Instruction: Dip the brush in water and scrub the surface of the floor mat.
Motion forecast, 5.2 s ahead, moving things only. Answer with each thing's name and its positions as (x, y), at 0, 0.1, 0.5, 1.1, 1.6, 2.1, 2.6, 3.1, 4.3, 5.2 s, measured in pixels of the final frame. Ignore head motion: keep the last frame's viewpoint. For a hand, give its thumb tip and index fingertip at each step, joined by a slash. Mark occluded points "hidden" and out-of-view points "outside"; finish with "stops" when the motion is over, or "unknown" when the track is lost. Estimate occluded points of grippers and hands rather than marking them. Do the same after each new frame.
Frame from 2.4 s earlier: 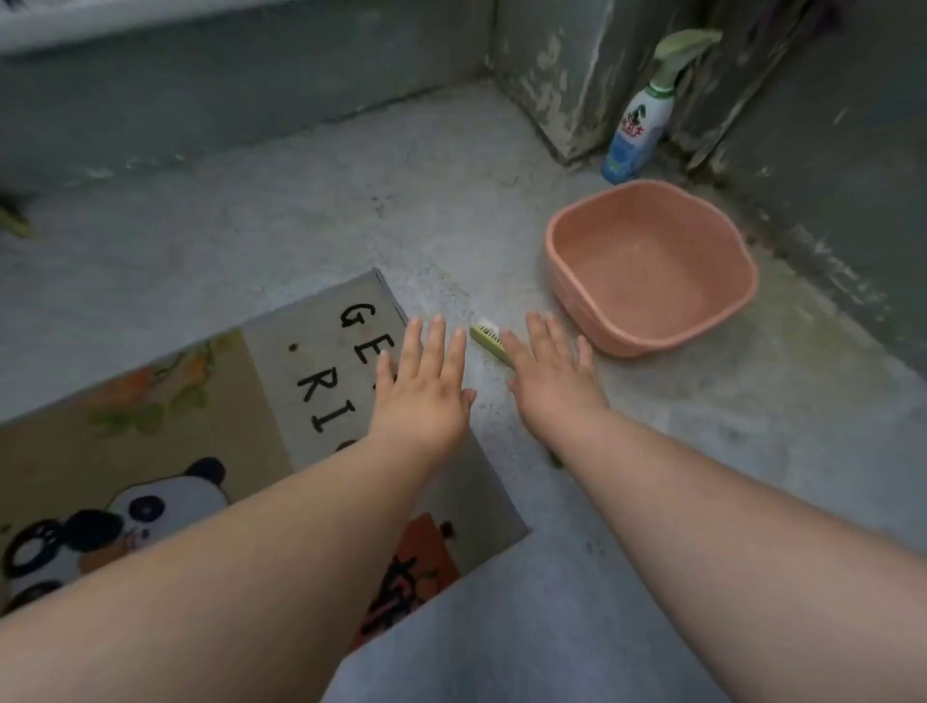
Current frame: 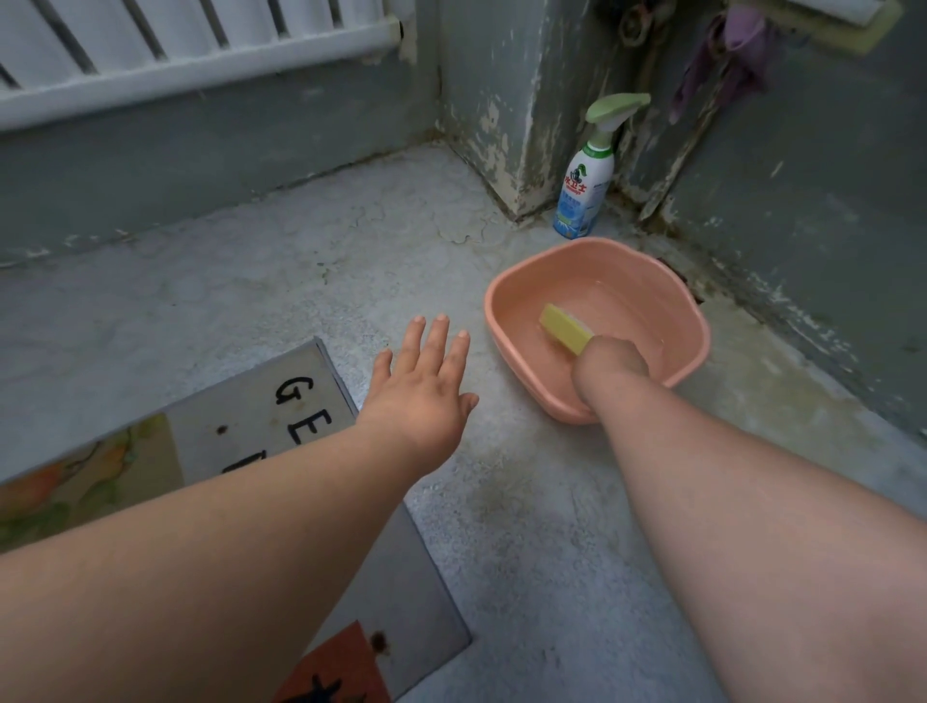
yellow-green scrub brush: hidden (577, 309) (501, 273) (321, 372) outside outside outside outside outside outside
left hand: (471, 382)/(458, 325) (462, 375)/(449, 316) (390, 361)/(372, 296) (98, 456)/(71, 378) outside outside outside outside outside outside

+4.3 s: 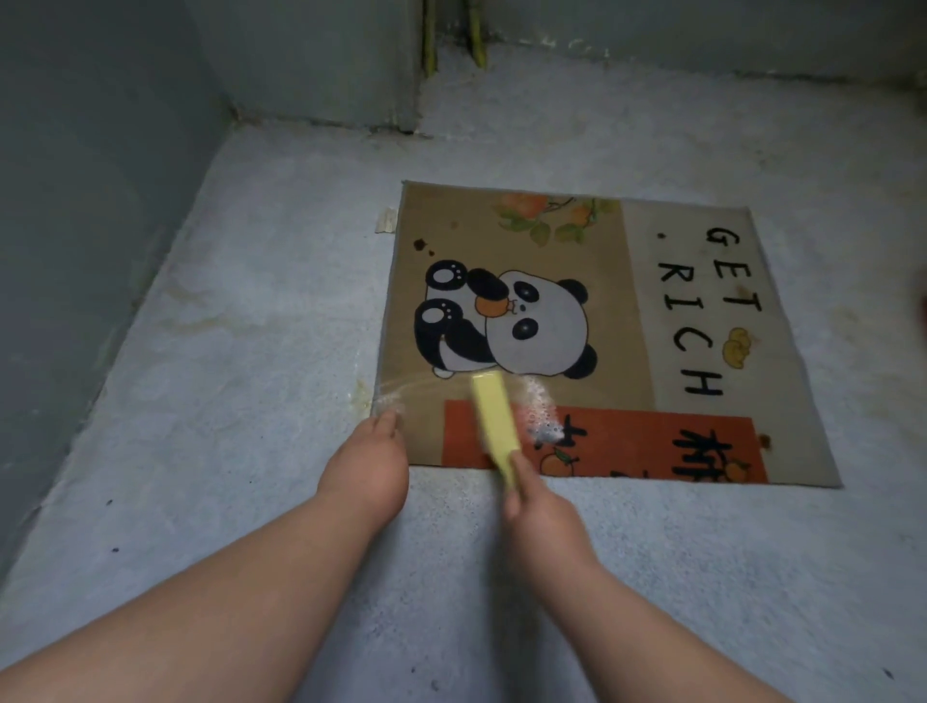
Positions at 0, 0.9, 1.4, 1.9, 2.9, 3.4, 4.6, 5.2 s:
yellow-green scrub brush: (501, 438) (552, 441) (613, 455) (650, 462) (532, 446) (598, 450) (717, 467) (809, 476)
left hand: (390, 434)/(392, 407) (384, 448)/(381, 405) (432, 451)/(442, 405) (475, 456)/(500, 406) (500, 450)/(506, 400) (547, 465)/(563, 415) (604, 474)/(622, 429) (604, 484)/(626, 434)
right hand: (509, 485)/(509, 446) (553, 488)/(555, 450) (624, 506)/(624, 465) (647, 507)/(646, 471) (542, 491)/(536, 456) (609, 492)/(606, 456) (711, 520)/(716, 475) (808, 519)/(816, 481)

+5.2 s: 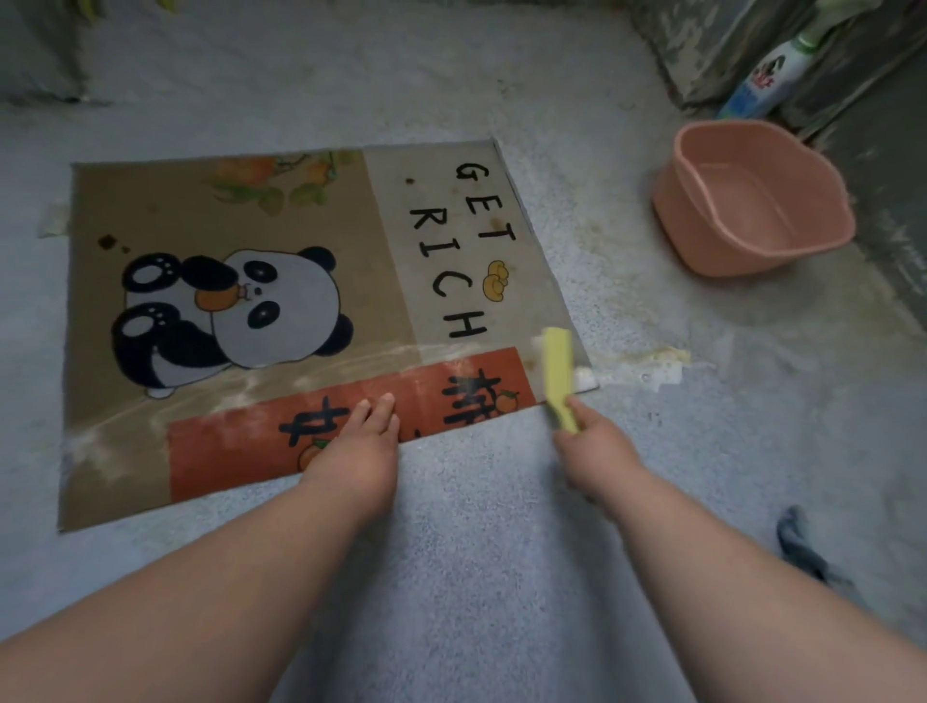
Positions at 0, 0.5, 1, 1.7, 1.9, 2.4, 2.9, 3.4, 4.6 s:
yellow-green scrub brush: (559, 388) (584, 390) (522, 397) (579, 385) (483, 403) (479, 404) (547, 388) (578, 386) (578, 389)
left hand: (369, 458)/(391, 398) (382, 424)/(390, 395) (388, 435)/(394, 403) (417, 415)/(415, 380) (416, 408)/(413, 383) (402, 430)/(420, 393) (395, 439)/(417, 398) (394, 442)/(418, 398) (395, 435)/(416, 398)
right hand: (560, 429)/(569, 390) (573, 430)/(588, 398) (512, 440)/(522, 400) (571, 419)/(585, 386) (476, 451)/(485, 410) (480, 451)/(485, 407) (551, 426)/(557, 389) (574, 424)/(586, 390) (574, 426)/(586, 390)

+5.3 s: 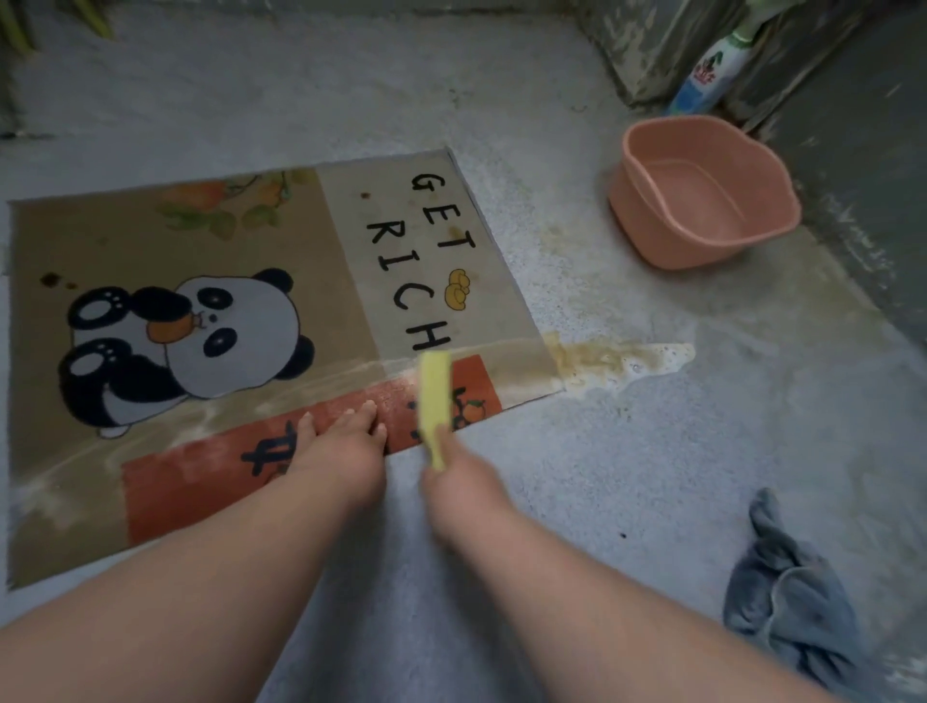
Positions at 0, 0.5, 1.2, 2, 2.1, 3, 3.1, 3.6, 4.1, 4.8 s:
yellow-green scrub brush: (435, 416) (452, 412) (484, 403) (538, 392) (452, 413) (457, 404) (395, 421) (440, 401) (487, 398) (350, 447)
left hand: (363, 456)/(384, 413) (366, 451)/(384, 414) (361, 460)/(384, 416) (357, 456)/(383, 416) (361, 454)/(385, 415) (361, 465)/(385, 415) (366, 464)/(386, 414) (338, 454)/(364, 420) (322, 471)/(351, 429) (194, 503)/(234, 462)
right hand: (435, 463)/(444, 420) (452, 458)/(458, 414) (477, 447)/(483, 408) (530, 432)/(541, 397) (449, 460)/(460, 419) (451, 447)/(463, 409) (394, 471)/(402, 426) (453, 444)/(455, 399) (493, 439)/(500, 396) (338, 508)/(351, 455)

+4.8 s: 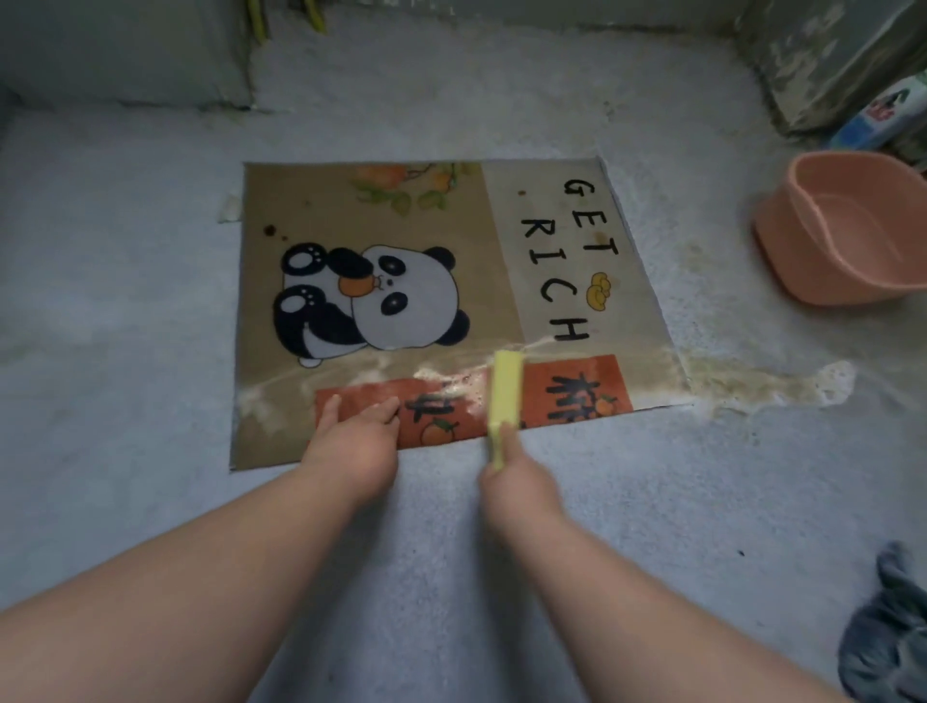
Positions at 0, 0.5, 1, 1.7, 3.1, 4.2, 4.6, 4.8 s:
yellow-green scrub brush: (504, 413) (348, 441) (267, 450) (271, 427) (394, 425) (599, 398) (602, 396) (656, 397)
left hand: (380, 432)/(402, 407) (306, 453)/(325, 425) (230, 459)/(239, 458) (215, 452)/(229, 442) (354, 433)/(357, 387) (449, 442)/(459, 392) (458, 445)/(476, 397) (464, 446)/(478, 397)
right hand: (492, 463)/(500, 421) (341, 502)/(354, 445) (267, 509)/(279, 450) (272, 486)/(278, 431) (397, 484)/(400, 431) (609, 445)/(607, 400) (618, 444)/(613, 401) (649, 440)/(652, 402)

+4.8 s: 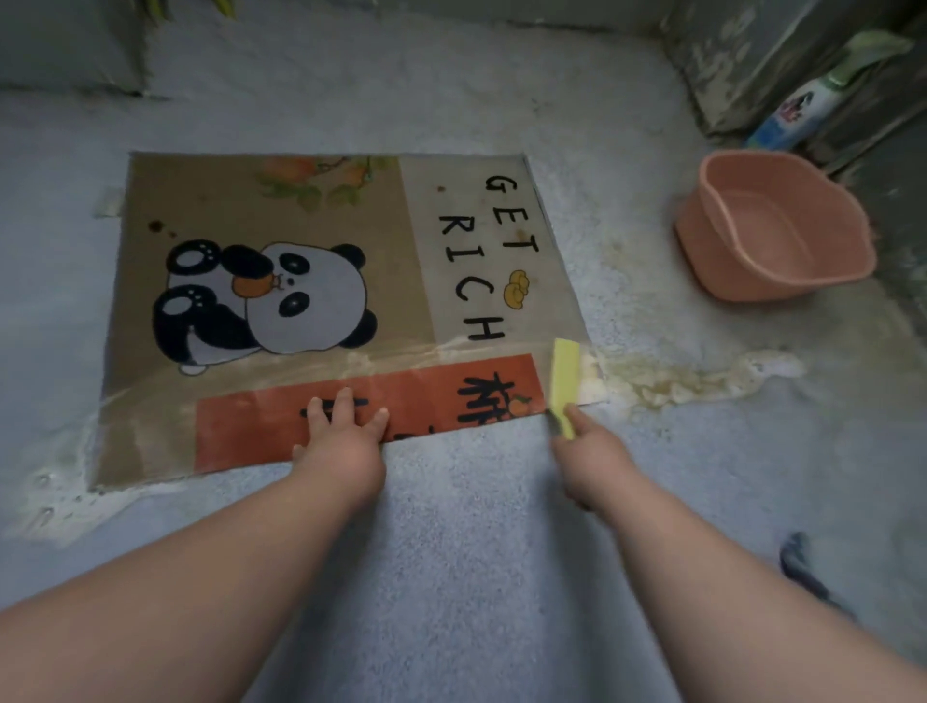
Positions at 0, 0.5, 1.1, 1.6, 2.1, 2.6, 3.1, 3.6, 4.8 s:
yellow-green scrub brush: (563, 396) (576, 400) (426, 416) (334, 424) (250, 411) (200, 407) (112, 407) outside (38, 446)
panda-print floor mat: (346, 297) (346, 297) (346, 297) (346, 297) (346, 297) (344, 291) (315, 294) (177, 353) (115, 381)
left hand: (361, 454)/(381, 401) (366, 449)/(372, 397) (351, 443)/(362, 394) (291, 434)/(296, 393) (185, 412)/(189, 384) (121, 363)/(139, 355) (84, 354)/(110, 347) outside (16, 426)/(33, 394)
right hand: (554, 440)/(562, 400) (553, 438)/(572, 404) (412, 474)/(426, 426) (325, 488)/(341, 431) (237, 476)/(259, 415) (187, 464)/(215, 407) (91, 475)/(126, 406) outside (18, 526)/(60, 443)

